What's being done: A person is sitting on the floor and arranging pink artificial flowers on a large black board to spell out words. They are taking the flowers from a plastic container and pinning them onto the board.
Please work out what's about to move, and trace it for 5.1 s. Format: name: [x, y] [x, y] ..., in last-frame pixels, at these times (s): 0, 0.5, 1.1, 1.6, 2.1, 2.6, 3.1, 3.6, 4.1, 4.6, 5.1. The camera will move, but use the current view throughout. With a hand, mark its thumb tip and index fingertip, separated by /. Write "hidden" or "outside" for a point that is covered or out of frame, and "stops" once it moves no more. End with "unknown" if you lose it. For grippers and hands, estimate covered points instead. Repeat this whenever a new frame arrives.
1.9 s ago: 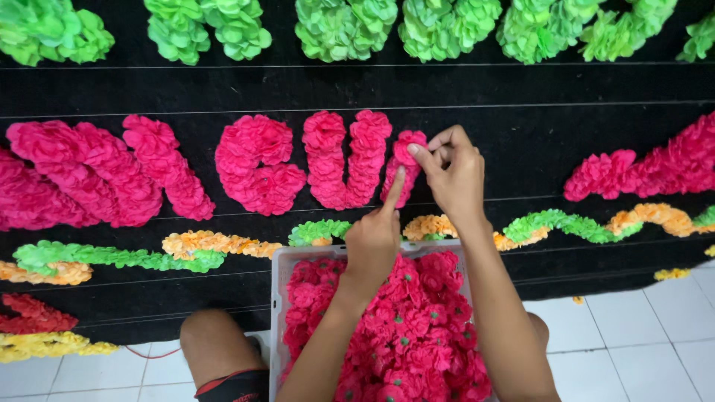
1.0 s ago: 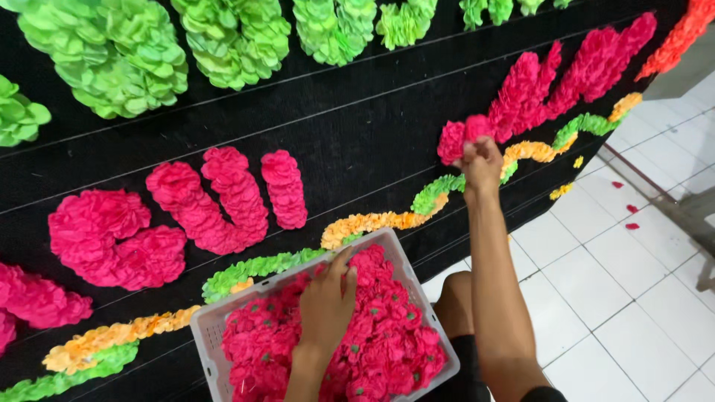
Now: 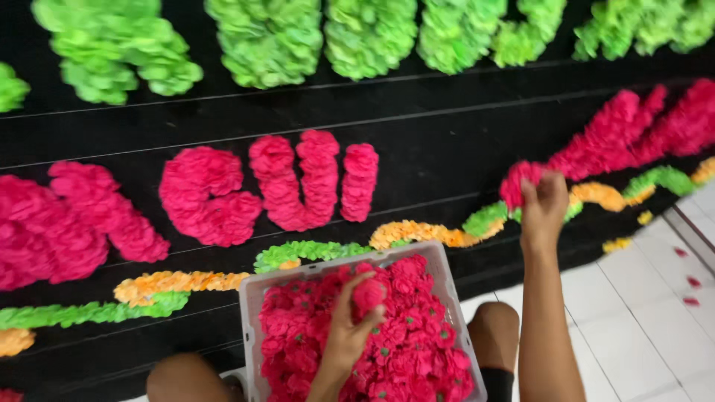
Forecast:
clear plastic container of pink flowers: [360, 337] [360, 337] [360, 337] [360, 337] [360, 337] [360, 337] [360, 337] [360, 337] [377, 350] [375, 372] [412, 351]
small bunch of pink flowers: [369, 294] [359, 290] [337, 284] [337, 239] [338, 238] [329, 266] [334, 279] hidden hidden hidden hidden
pink artificial flower: [522, 182] [382, 286] [382, 265] [368, 155] [363, 155] [364, 154] hidden hidden hidden hidden hidden
pink artificial flower: hidden hidden hidden hidden hidden [365, 183] [368, 141] [370, 131] stops
left hand: [387, 306]/[375, 273] [361, 294]/[355, 282] [351, 278]/[341, 274] [344, 241]/[332, 229] [345, 238]/[328, 223] [343, 274]/[327, 257] [348, 281]/[336, 261] [344, 337]/[332, 306] [278, 388]/[267, 356] outside/[261, 379] [327, 396]/[311, 363]
right hand: [524, 179]/[534, 178] [371, 299]/[372, 273] [386, 261]/[385, 262] [376, 163]/[377, 156] [367, 157]/[382, 156] [371, 189]/[372, 181] [370, 136]/[384, 141] [400, 162]/[400, 183] [451, 302]/[452, 298] [522, 252]/[509, 254] [658, 125]/[649, 122]

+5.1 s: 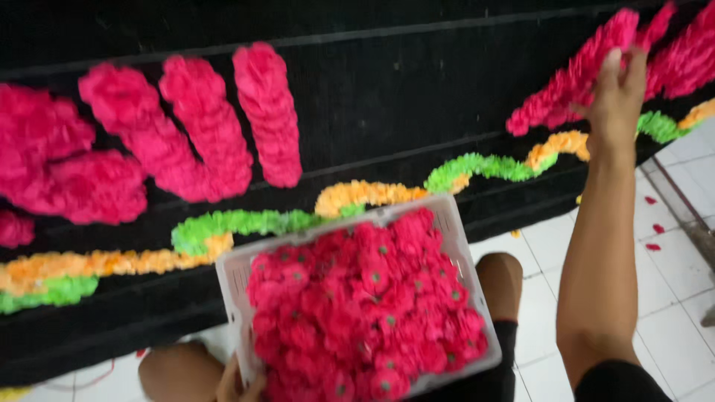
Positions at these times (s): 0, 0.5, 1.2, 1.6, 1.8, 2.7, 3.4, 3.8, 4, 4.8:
clear plastic container of pink flowers: [360, 313] [355, 295] stops
small bunch of pink flowers: [609, 50] [593, 86] [317, 249] [294, 263] [297, 260] [307, 257] [316, 246] [314, 229] [319, 216] hidden
pink artificial flower: hidden hidden hidden [350, 227] [354, 215] [323, 161] [315, 158] [315, 158] [315, 158] hidden
pink artificial flower: hidden hidden hidden hidden hidden hidden [341, 200] [323, 156] [318, 142] hidden
left hand: [266, 365]/[251, 332] [260, 340]/[242, 310] [312, 257]/[306, 242] [294, 265]/[284, 250] [292, 265]/[294, 248] [311, 258]/[308, 249] [304, 236]/[307, 225] [319, 235]/[315, 208] [317, 222]/[313, 212] [353, 280]/[350, 275]
right hand: [623, 50]/[614, 48] [580, 86]/[582, 85] [328, 259]/[331, 223] [358, 225]/[357, 225] [354, 217]/[355, 208] [325, 155]/[328, 154] [343, 200]/[344, 204] [327, 165]/[325, 157] [319, 139]/[329, 142] [319, 149]/[316, 148]

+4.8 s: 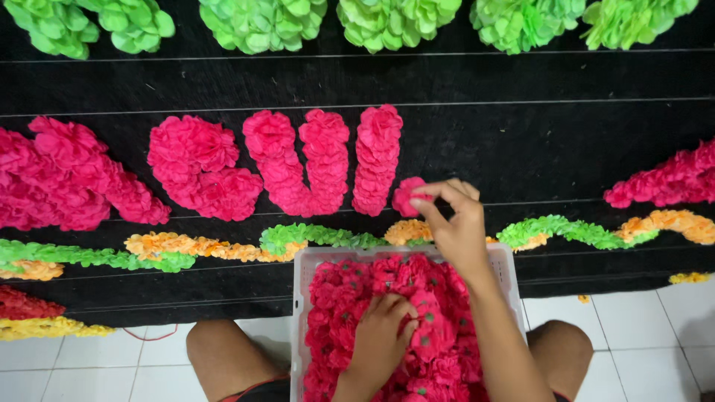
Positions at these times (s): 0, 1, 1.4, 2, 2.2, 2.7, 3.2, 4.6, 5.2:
pink artificial flower: hidden [402, 254] [386, 263] [390, 275] [414, 278] [416, 192] [419, 183] hidden hidden
pink artificial flower: hidden [388, 296] [378, 282] [366, 264] [362, 258] [381, 294] [399, 275] [420, 173] [420, 173]
pink artificial flower: hidden hidden hidden hidden hidden hidden hidden [393, 276] [431, 215]
left hand: [415, 325]/[413, 320] [373, 257]/[380, 253] [381, 278]/[383, 274] [384, 279]/[381, 280] [361, 267]/[359, 270] [392, 287]/[388, 290] [392, 286]/[391, 281] [382, 262]/[407, 261] [364, 272]/[362, 251]
right hand: [415, 203]/[413, 201] [410, 262]/[414, 251] [397, 285]/[398, 276] [395, 292]/[399, 292] [412, 277]/[415, 273] [423, 190]/[422, 187] [405, 274]/[417, 278] [400, 277]/[388, 250] [434, 212]/[435, 211]

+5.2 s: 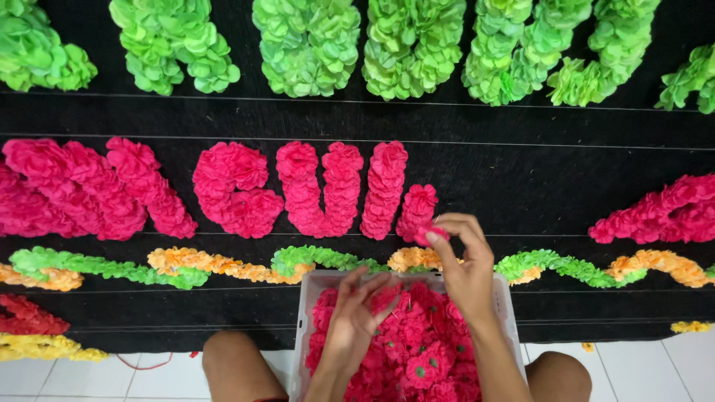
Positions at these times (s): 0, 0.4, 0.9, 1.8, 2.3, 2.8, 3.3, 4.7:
pink artificial flower: [430, 234] [421, 196] [423, 185] hidden hidden hidden hidden hidden
pink artificial flower: hidden hidden [391, 250] [424, 199] [416, 180] [416, 180] [416, 180] hidden
small bunch of pink flowers: hidden hidden hidden hidden [703, 187] [697, 200] [409, 283] [379, 235]
left hand: [368, 289]/[366, 270] [373, 291]/[354, 257] [387, 257]/[376, 222] [409, 261]/[422, 213] [410, 315]/[413, 282] [402, 357]/[412, 346] [411, 295]/[400, 275] [389, 236]/[384, 222]
right hand: [433, 232]/[434, 231] [426, 202]/[426, 200] [426, 193]/[440, 196] [428, 195]/[435, 190] [566, 205]/[562, 209] [680, 202]/[700, 205] [421, 296]/[423, 289] [435, 170]/[438, 162]

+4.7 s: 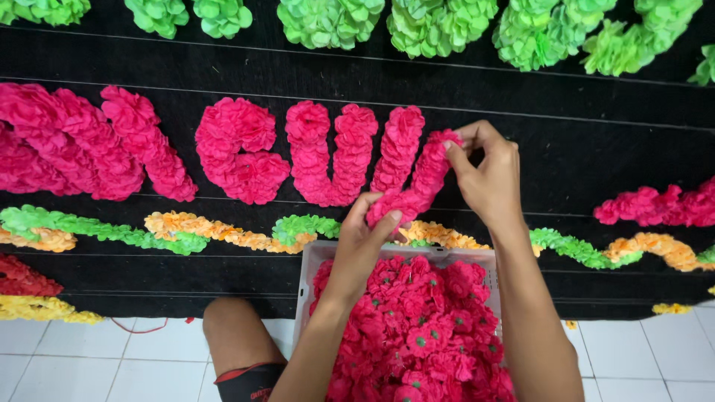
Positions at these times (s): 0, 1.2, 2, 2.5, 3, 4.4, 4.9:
small bunch of pink flowers: [391, 210] [401, 228] [363, 271] [366, 277] [379, 278] [403, 233] [416, 192]
pink artificial flower: [445, 146] [452, 136] [453, 129] stops
pink artificial flower: hidden hidden [413, 249] [414, 207] [417, 201] hidden hidden
left hand: [398, 212]/[393, 197] [401, 233]/[399, 220] [364, 269]/[369, 251] [373, 276]/[375, 260] [385, 281]/[381, 257] [395, 239]/[390, 220] [413, 239]/[415, 205]
right hand: [448, 146]/[453, 138] [455, 131]/[460, 138] [417, 252]/[415, 247] [418, 205]/[421, 205] [395, 258]/[391, 268] [410, 235]/[416, 231] [419, 190]/[421, 182]

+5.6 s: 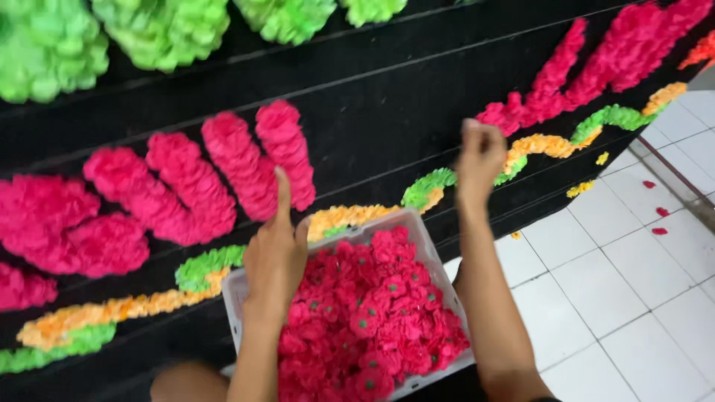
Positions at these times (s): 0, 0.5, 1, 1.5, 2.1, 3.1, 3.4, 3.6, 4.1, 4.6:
small bunch of pink flowers: [497, 117] [446, 159] [394, 203] [359, 227] [264, 276] [256, 234] [234, 255] [229, 261] [238, 258] [265, 254]
pink artificial flower: hidden [521, 112] [512, 111] [423, 155] [274, 228] [245, 175] hidden hidden hidden hidden
pink artificial flower: hidden hidden hidden hidden hidden hidden [261, 229] [284, 205] [261, 162] [268, 156]
left hand: [310, 226]/[283, 174] [445, 181]/[429, 142] [412, 198]/[410, 186] [368, 221]/[364, 203] [288, 257]/[277, 245] [269, 228]/[248, 222] [251, 236]/[235, 230] [241, 239]/[235, 229] [264, 245]/[248, 234] [280, 240]/[268, 232]
right hand: [467, 125]/[467, 130] [451, 164]/[450, 158] [508, 111]/[512, 100] [378, 234]/[376, 195] [307, 209]/[308, 207] [264, 167]/[275, 166] [267, 224]/[264, 219] [277, 204]/[275, 193] [262, 161]/[265, 153] [263, 154]/[272, 147]

